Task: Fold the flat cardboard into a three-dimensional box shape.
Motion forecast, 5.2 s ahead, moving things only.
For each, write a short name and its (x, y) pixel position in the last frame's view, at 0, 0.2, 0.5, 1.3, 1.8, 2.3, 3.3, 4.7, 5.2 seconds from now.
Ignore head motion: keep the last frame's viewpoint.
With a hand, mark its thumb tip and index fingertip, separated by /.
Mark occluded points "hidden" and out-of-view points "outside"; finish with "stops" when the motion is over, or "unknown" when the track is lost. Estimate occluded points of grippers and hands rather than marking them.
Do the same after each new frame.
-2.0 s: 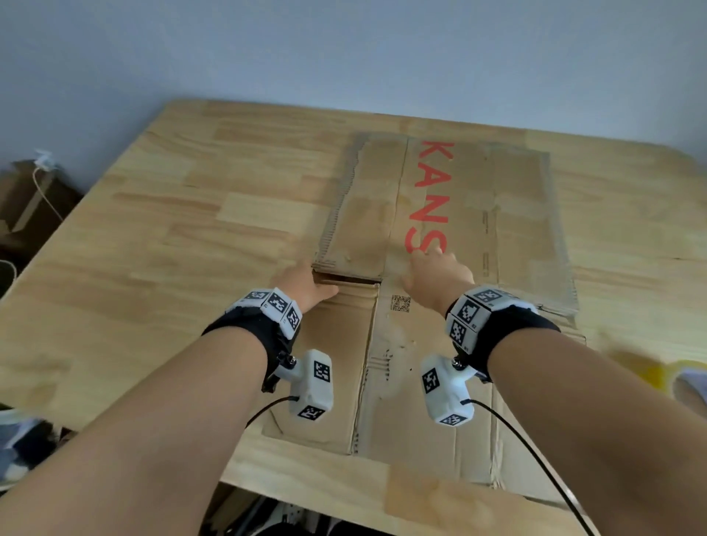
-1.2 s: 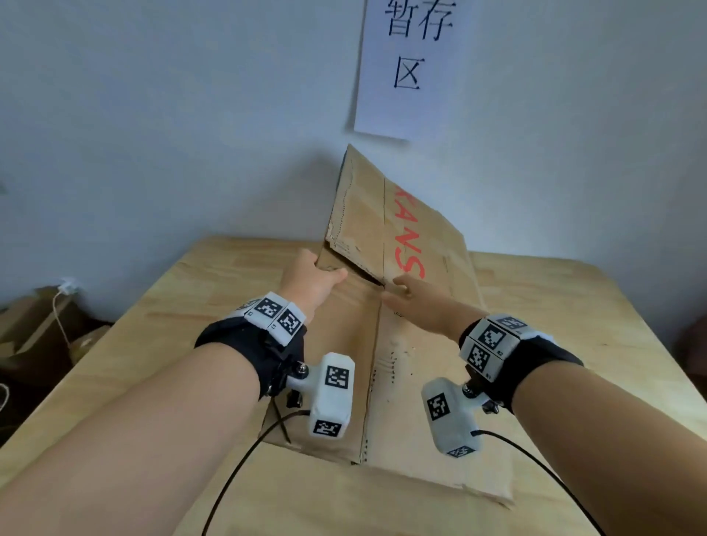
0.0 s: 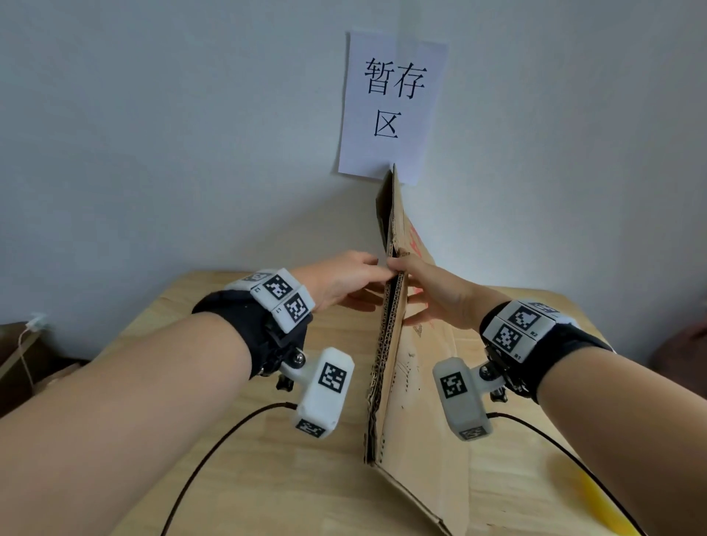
brown cardboard box with red lettering: (414, 354) (422, 360) (437, 345) (462, 329) (470, 319) (402, 316) (252, 319) (251, 312) (364, 365)
left hand: (395, 276)/(396, 268) (406, 278)/(406, 281) (440, 255)/(423, 263) (460, 224)/(428, 245) (459, 238)/(439, 250) (353, 229)/(357, 240) (244, 240)/(236, 274) (236, 242)/(249, 267) (335, 271)/(309, 293)
right hand: (382, 263)/(376, 266) (384, 273)/(394, 240) (418, 260)/(417, 225) (457, 257)/(435, 237) (487, 258)/(469, 244) (452, 250)/(439, 227) (335, 255)/(329, 259) (324, 249)/(324, 245) (409, 276)/(423, 273)

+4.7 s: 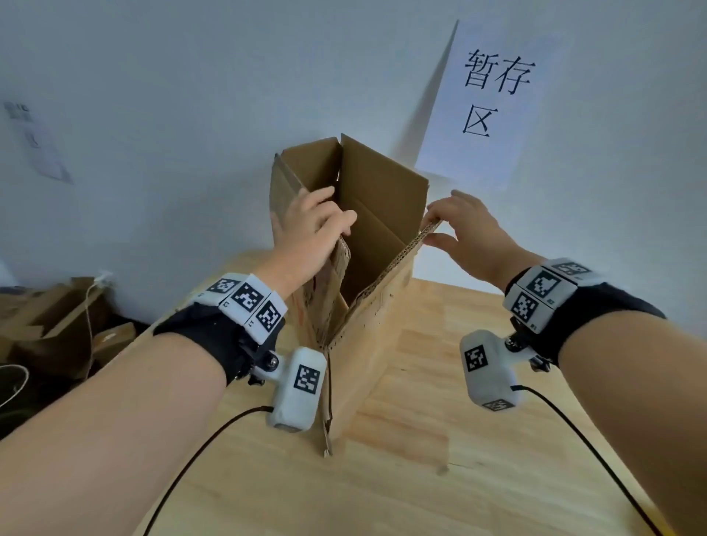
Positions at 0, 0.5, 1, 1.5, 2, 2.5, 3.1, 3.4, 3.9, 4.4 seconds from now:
brown cardboard box with red lettering: (351, 287) (474, 350) (544, 492) outside outside (543, 512) (565, 509) outside outside (578, 502)
left hand: (349, 212)/(353, 241) (470, 251)/(426, 273) (597, 349)/(504, 356) (696, 430)/(579, 419) (641, 491)/(595, 350) outside/(583, 441) (617, 488)/(569, 418) (528, 430)/(553, 403) (695, 476)/(694, 451) (558, 395)/(560, 297)
right hand: (424, 235)/(424, 230) (537, 271)/(550, 271) (684, 335)/outside outside outside outside outside outside (639, 534)/outside outside

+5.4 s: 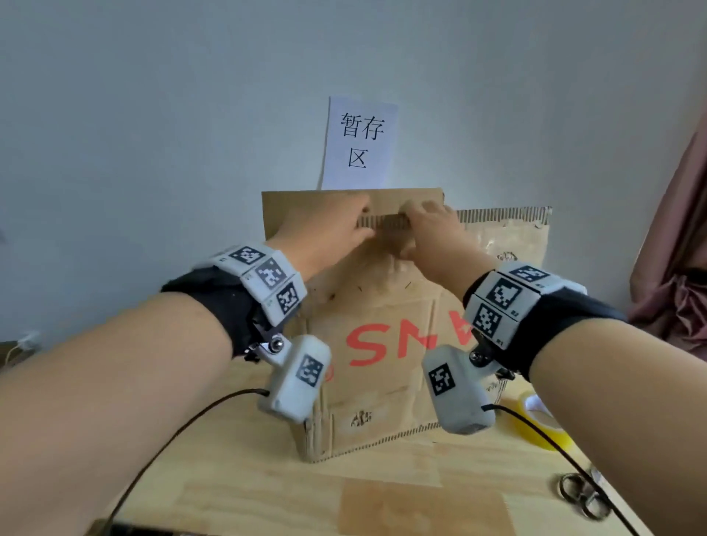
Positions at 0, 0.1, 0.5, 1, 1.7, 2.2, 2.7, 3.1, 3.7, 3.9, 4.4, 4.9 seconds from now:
brown cardboard box with red lettering: (392, 315) (392, 315) (386, 330) (384, 329) (388, 332) (382, 333) (384, 336) (393, 339) (392, 339) (390, 335) (389, 318) (391, 319)
left hand: (375, 223)/(367, 209) (349, 228)/(328, 219) (388, 244)/(374, 245) (390, 314)/(378, 264) (415, 307)/(396, 289) (404, 301)/(384, 292) (345, 276)/(297, 225) (389, 301)/(370, 277) (365, 276)/(359, 301) (371, 286)/(366, 285) (363, 267)/(325, 260) (355, 270)/(311, 270)
right hand: (400, 249)/(402, 215) (415, 247)/(418, 212) (346, 298)/(411, 210) (478, 273)/(473, 268) (483, 278)/(476, 276) (469, 297)/(459, 274) (457, 278)/(462, 266) (461, 257)/(456, 256) (410, 282)/(410, 309) (419, 285)/(423, 301) (410, 281)/(433, 301) (396, 279)/(451, 292)

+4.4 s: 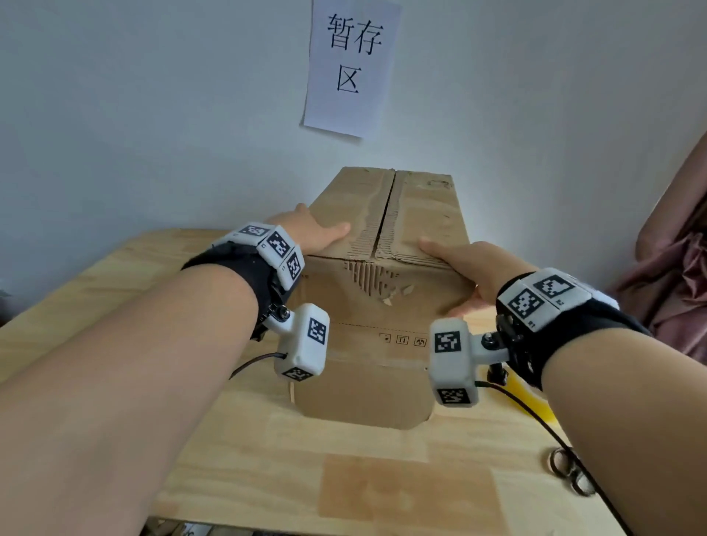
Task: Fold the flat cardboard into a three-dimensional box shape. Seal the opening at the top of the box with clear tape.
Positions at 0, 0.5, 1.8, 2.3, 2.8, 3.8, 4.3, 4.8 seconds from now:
brown cardboard box with red lettering: (381, 287) (385, 291) (333, 302) (373, 295) (385, 281) (403, 297) stops
yellowish roll of clear tape: (531, 398) (531, 398) (531, 398) (531, 398) (531, 398) (531, 398) (538, 387) (504, 393)
left hand: (351, 226)/(305, 214) (341, 229)/(287, 226) (358, 247)/(295, 231) (304, 249)/(290, 216) (350, 226)/(307, 212) (514, 305)/(515, 288) (488, 348)/(488, 357) (475, 351)/(482, 352)
right hand: (409, 247)/(435, 270) (392, 245)/(456, 257) (378, 266)/(357, 270) (408, 276)/(409, 226) (407, 239)/(413, 228) (564, 301)/(561, 281) (548, 404)/(534, 394) (500, 358)/(516, 377)

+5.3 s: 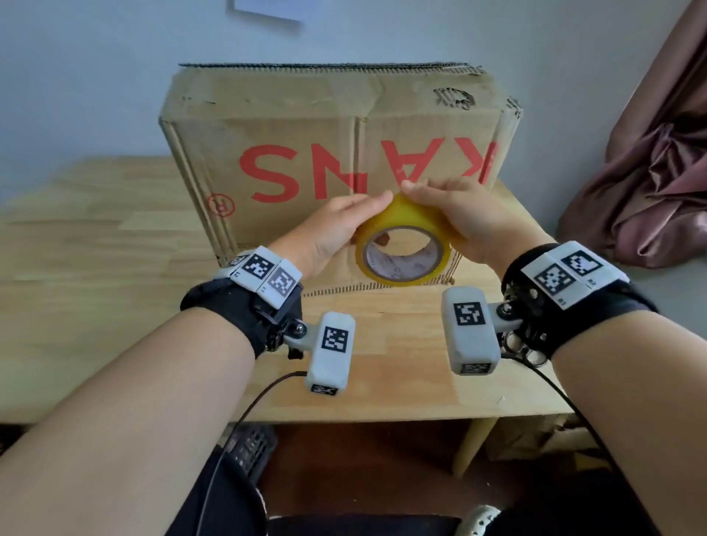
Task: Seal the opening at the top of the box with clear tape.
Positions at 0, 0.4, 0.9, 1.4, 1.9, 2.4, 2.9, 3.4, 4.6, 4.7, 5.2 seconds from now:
yellowish roll of clear tape: (402, 242) (379, 197) (370, 201) (377, 218) (387, 225) (382, 225) (379, 227) (380, 228) (387, 225) stops
left hand: (391, 194)/(399, 215) (355, 149)/(366, 169) (356, 151)/(358, 178) (364, 164)/(388, 163) (353, 171)/(377, 174) (342, 176)/(371, 174) (343, 175)/(370, 176) (353, 159)/(378, 179) (353, 156)/(385, 174) (351, 154)/(383, 175) (359, 157)/(368, 186)
right hand: (395, 189)/(397, 202) (415, 171)/(401, 189) (414, 178)/(414, 187) (404, 155)/(389, 171) (405, 164)/(410, 183) (400, 167)/(408, 187) (396, 170)/(406, 190) (395, 170)/(405, 193) (397, 156)/(404, 179) (398, 155)/(404, 177) (395, 151)/(400, 174)

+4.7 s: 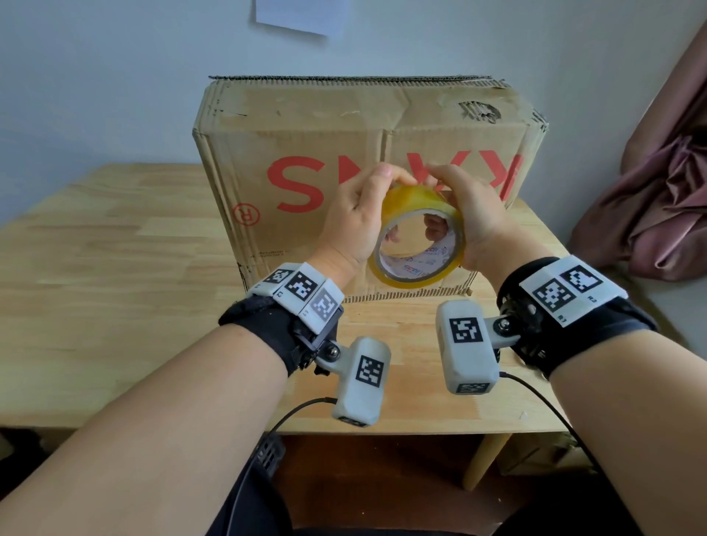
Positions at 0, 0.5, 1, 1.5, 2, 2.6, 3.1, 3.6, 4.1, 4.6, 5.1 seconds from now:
yellowish roll of clear tape: (416, 236) (421, 238) (418, 247) (424, 241) (421, 246) (416, 240) (406, 211) (396, 227) (428, 188) (435, 233) (428, 246)
left hand: (381, 166)/(411, 187) (389, 170)/(398, 198) (386, 157)/(403, 200) (396, 154)/(414, 191) (385, 158)/(386, 212) (379, 140)/(378, 203) (389, 144)/(373, 199) (392, 164)/(375, 209) (433, 184)/(438, 181) (450, 226)/(475, 204) (444, 247)/(472, 222)
right hand: (425, 168)/(431, 190) (423, 163)/(428, 186) (425, 157)/(418, 192) (447, 151)/(431, 191) (439, 148)/(428, 196) (435, 148)/(427, 195) (410, 186)/(419, 201) (414, 218)/(405, 222) (457, 116)/(452, 130) (466, 141)/(462, 181) (460, 164)/(454, 191)

